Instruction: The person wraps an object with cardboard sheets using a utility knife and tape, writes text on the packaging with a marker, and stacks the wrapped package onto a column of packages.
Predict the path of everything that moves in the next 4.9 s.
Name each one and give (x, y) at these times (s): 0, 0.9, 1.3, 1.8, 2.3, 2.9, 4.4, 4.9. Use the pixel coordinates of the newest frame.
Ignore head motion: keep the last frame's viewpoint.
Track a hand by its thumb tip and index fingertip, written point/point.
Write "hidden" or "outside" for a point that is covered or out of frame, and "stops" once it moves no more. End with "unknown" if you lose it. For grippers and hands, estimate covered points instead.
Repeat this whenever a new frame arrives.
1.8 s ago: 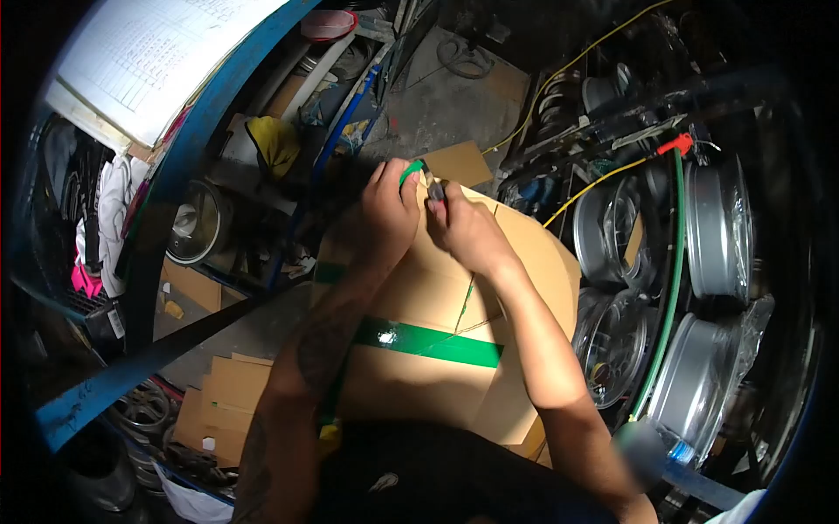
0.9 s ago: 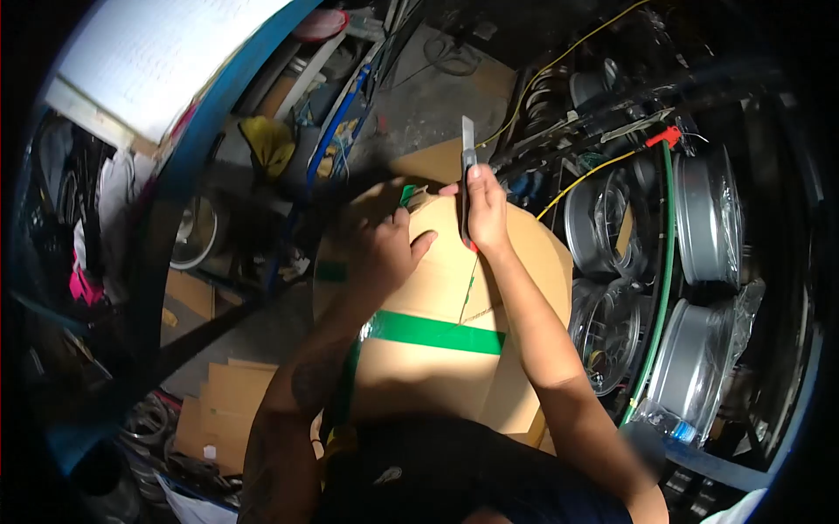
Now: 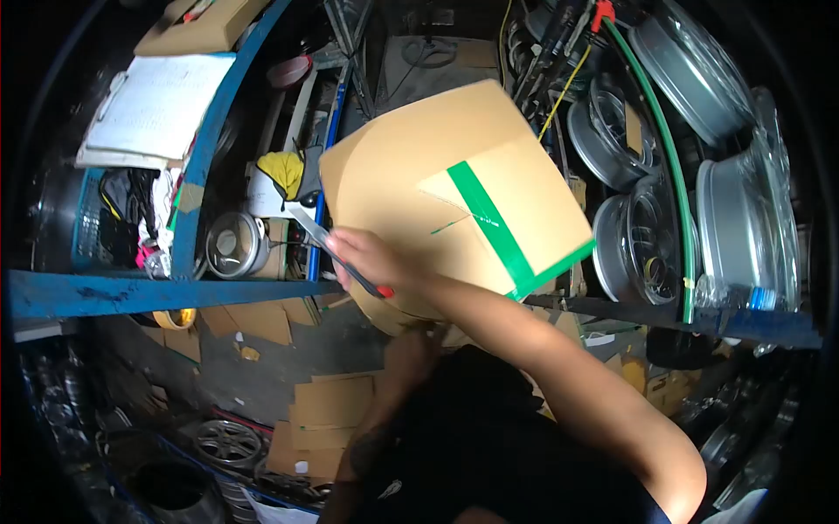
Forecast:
round cardboard-wrapped package with green tape: (448, 207) (431, 205) (442, 203) (444, 224) (457, 219) (455, 216) (443, 220) (424, 219)
gray and red utility knife: (338, 252) (462, 243) (462, 250) (530, 153) (543, 135) (554, 162) (524, 184) (512, 136)
left hand: (441, 337)/(430, 330) (428, 99)/(409, 111) (471, 107)/(451, 111) (479, 132)/(457, 134) (497, 155)/(498, 127) (493, 146)/(490, 119) (502, 125)/(501, 123) (451, 171)/(417, 122)
right hand: (329, 240)/(334, 259) (467, 233)/(458, 251) (470, 240)/(449, 255) (533, 127)/(523, 134) (545, 140)/(538, 129) (566, 170)/(550, 159) (535, 145)/(539, 162) (510, 131)/(518, 144)

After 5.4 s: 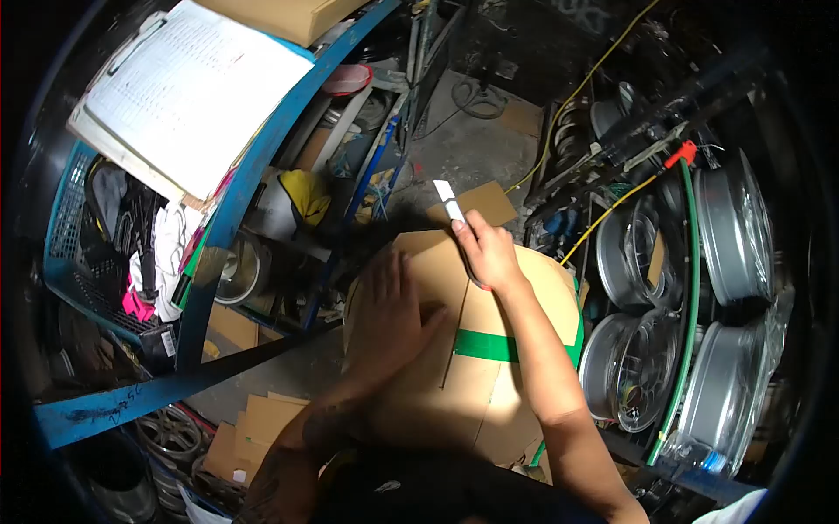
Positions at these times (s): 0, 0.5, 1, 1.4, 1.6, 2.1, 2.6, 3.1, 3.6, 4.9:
round cardboard-wrapped package with green tape: (461, 347) (455, 345) (462, 341) (469, 341) (466, 340) (464, 342) (469, 343) (483, 335) (477, 317) (463, 340)
gray and red utility knife: (460, 232) (433, 237) (445, 220) (485, 222) (467, 243) (482, 221) (447, 219) (400, 310) (416, 383) (537, 257)
left hand: (440, 309)/(402, 253) (405, 310)/(378, 255) (403, 305)/(379, 253) (401, 269)/(393, 258) (394, 265)/(386, 250) (394, 264)/(380, 244) (399, 310)/(379, 302) (438, 442)/(417, 438) (397, 406)/(389, 383) (478, 272)/(474, 242)
right hand: (458, 225)/(467, 231) (430, 247)/(423, 234) (457, 224)/(444, 223) (483, 231)/(489, 232) (455, 233)/(461, 246) (471, 229)/(486, 237) (446, 218)/(444, 235) (405, 296)/(393, 308) (422, 383)/(416, 395) (551, 248)/(540, 248)

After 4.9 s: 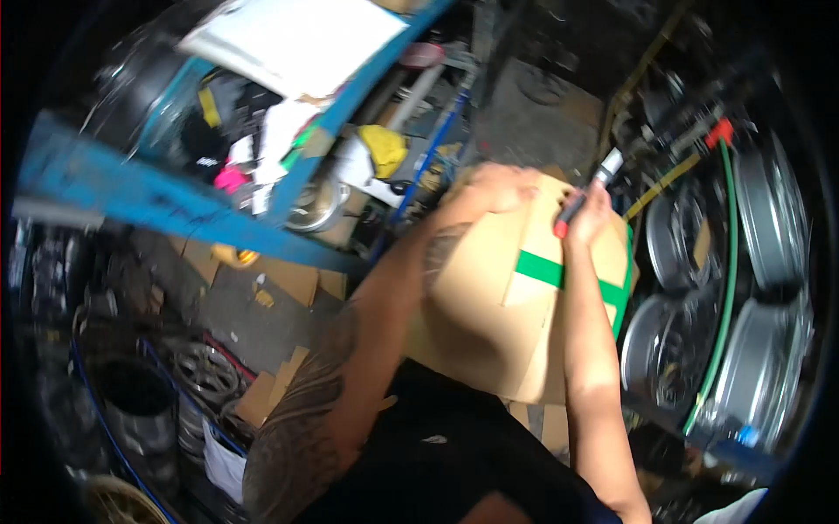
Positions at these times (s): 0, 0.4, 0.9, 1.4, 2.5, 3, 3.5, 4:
gray and red utility knife: (586, 195) (578, 195) (540, 202) (539, 263) stops
roll of tan packing tape: (236, 254) (236, 254) (219, 281) (466, 265) (620, 252) (660, 243) (618, 263) (615, 330)
left hand: (535, 195)/(532, 174) (431, 258)/(419, 225) (207, 237)/(211, 239) (485, 249)/(477, 235) (609, 236)/(641, 201) (620, 173)/(611, 178) (607, 217)/(612, 212) (615, 259)/(632, 240)
right hand: (597, 182)/(588, 183) (573, 185)/(580, 163) (547, 214)/(536, 188) (493, 308)/(517, 257) (620, 277)/(641, 255) (659, 253)/(658, 230) (627, 253)/(612, 240) (630, 319)/(623, 301)

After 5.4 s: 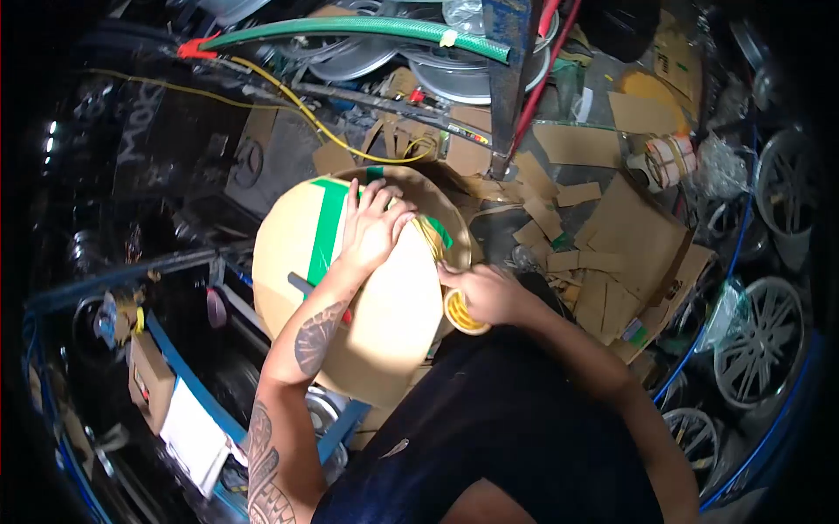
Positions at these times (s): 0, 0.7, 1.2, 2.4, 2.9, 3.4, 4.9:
roll of tan packing tape: (467, 309) (471, 328) (451, 346) (374, 384) (294, 372) (250, 296) (313, 174)
left hand: (411, 215)/(405, 207) (448, 243)/(437, 243) (436, 348)/(435, 341) (377, 391)/(377, 390) (317, 378)/(324, 374) (264, 341)/(248, 350) (367, 312)/(340, 281)
right hand: (469, 293)/(437, 270) (476, 310)/(442, 288) (464, 338)/(432, 288) (353, 393)/(337, 395) (295, 386)/(302, 391) (249, 305)/(255, 312) (295, 182)/(289, 196)

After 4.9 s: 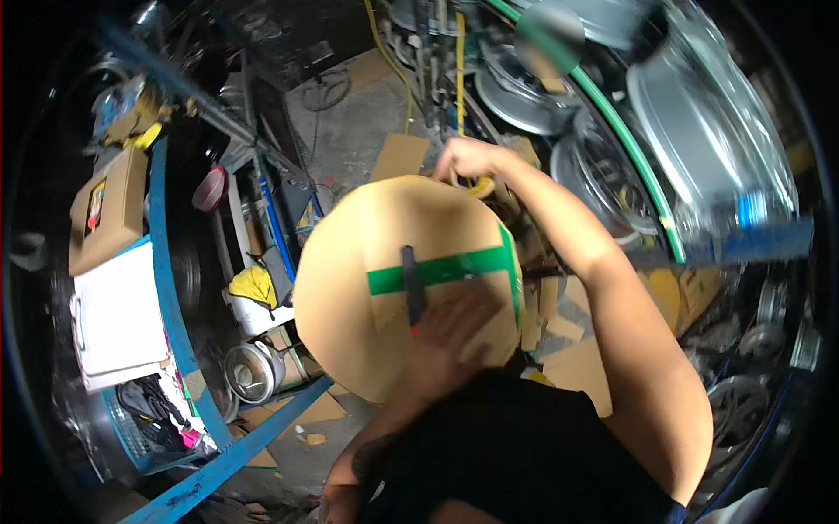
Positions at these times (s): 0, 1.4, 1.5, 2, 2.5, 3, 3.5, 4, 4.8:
gray and red utility knife: (413, 291) (413, 291) (413, 291) (413, 291) (413, 291) (413, 291) (413, 291) (413, 291) (455, 309)
roll of tan packing tape: (475, 183) (513, 393) (500, 386) (319, 380) (285, 269) (561, 258) (564, 285) (515, 387) (458, 410)
left hand: (486, 350)/(484, 309) (512, 390)/(491, 373) (505, 396)/(483, 380) (309, 395)/(309, 384) (296, 319)/(285, 308) (318, 336)/(317, 326) (379, 393)/(384, 368) (556, 411)/(535, 389) (469, 417)/(453, 400)
right hand: (453, 174)/(434, 178) (527, 365)/(515, 354) (454, 350)/(444, 337) (303, 366)/(305, 344) (268, 273)/(265, 274) (564, 251)/(545, 239) (568, 278)/(561, 263) (515, 379)/(514, 336) (486, 346)/(478, 315)

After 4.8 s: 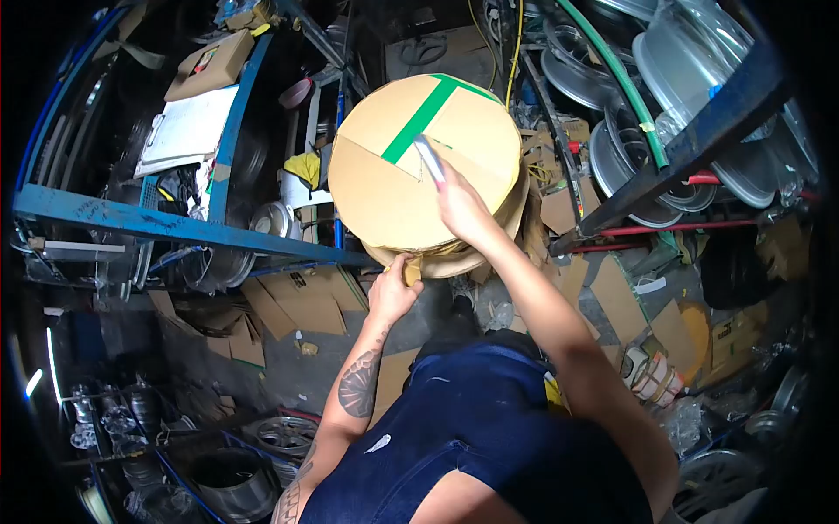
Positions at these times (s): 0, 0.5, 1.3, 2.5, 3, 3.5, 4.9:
round cardboard-wrapped package with green tape: (426, 170) (426, 170) (426, 170) (434, 161) (406, 169) (376, 132) (418, 207)
gray and red utility knife: (431, 162) (440, 275) (193, 172) hidden hidden hidden hidden
roll of tan packing tape: (410, 271) (399, 291) hidden (385, 309) (340, 209) (359, 139) (541, 226)
left hand: (418, 283)/(409, 259) (405, 292)/(401, 282) (375, 306)/(375, 302) (371, 299)/(388, 299) (315, 202)/(319, 194) (338, 127)/(339, 129) (321, 222)/(340, 217)
right hand: (441, 187)/(440, 157) (450, 287)/(456, 281) (193, 186)/(194, 171) (468, 97)/(483, 72) (403, 92)/(407, 77) (362, 158)/(370, 144) (527, 222)/(513, 200)

